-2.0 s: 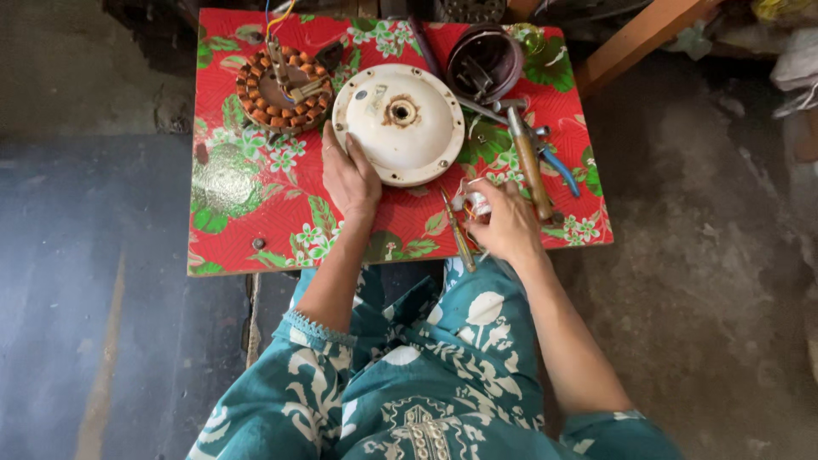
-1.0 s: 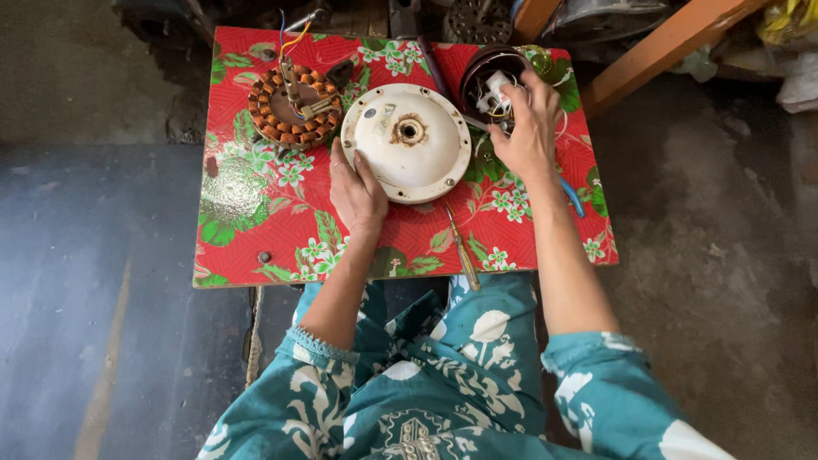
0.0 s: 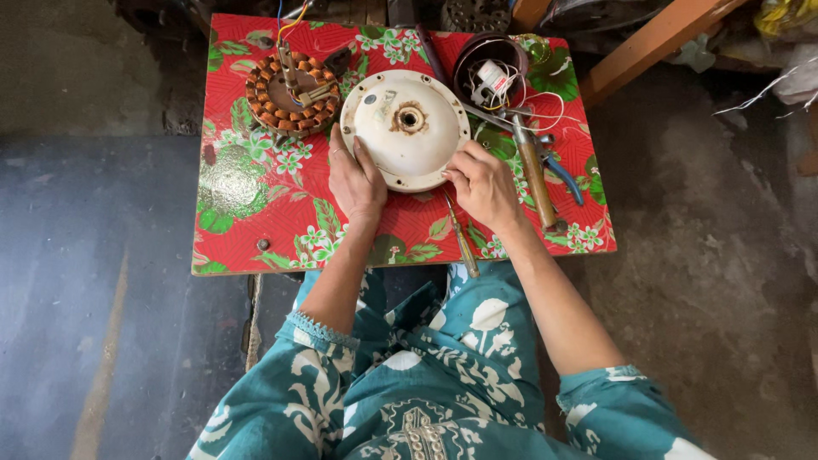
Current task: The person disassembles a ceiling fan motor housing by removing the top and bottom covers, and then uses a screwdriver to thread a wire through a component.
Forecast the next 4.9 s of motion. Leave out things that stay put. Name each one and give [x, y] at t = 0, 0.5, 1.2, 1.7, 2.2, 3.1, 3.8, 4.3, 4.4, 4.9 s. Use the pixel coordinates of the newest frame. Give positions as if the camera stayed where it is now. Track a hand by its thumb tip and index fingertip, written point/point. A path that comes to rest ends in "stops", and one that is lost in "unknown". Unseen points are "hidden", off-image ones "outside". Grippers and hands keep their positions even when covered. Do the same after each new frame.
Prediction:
thin yellowish screwdriver: [463, 241] [463, 241] [463, 241] [456, 230] [494, 162] [476, 153] [462, 141] [468, 141] [470, 142] [471, 135]
right hand: [448, 171]/[453, 169] [452, 174]/[458, 162] [447, 171]/[453, 167] [447, 246]/[467, 222] [497, 172]/[501, 152] [498, 146]/[477, 138] [456, 131]/[455, 112] [459, 135]/[472, 126] [455, 134]/[475, 128] [460, 137]/[470, 114]

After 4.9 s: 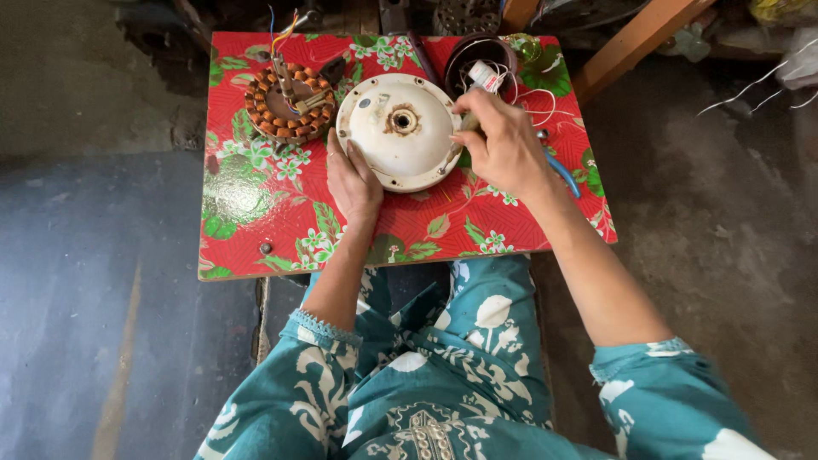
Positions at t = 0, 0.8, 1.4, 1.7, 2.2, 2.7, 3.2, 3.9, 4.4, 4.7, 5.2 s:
white round fan motor housing: [399, 132] [399, 132] [399, 132] [405, 131] [406, 129] [406, 130] [438, 160] [423, 154] stops
thin yellowish screwdriver: [464, 130] [467, 132] [467, 130] [463, 126] [468, 126] [471, 120] [493, 106] [439, 68] [431, 64] [433, 61] [420, 66]
left hand: [350, 144]/[330, 129] [349, 144]/[330, 128] [346, 142]/[326, 126] [397, 150]/[331, 136] [409, 147]/[332, 137] [411, 152]/[339, 135] [402, 168]/[391, 128] [400, 151]/[362, 128] stops
right hand: [455, 134]/[463, 111] [457, 134]/[473, 122] [454, 124]/[478, 121] [458, 135]/[461, 111] [454, 130]/[463, 120] [451, 120]/[470, 113] [469, 102]/[486, 95] [432, 55]/[442, 47] [427, 51]/[434, 47] [426, 48]/[435, 42] [404, 45]/[430, 38]

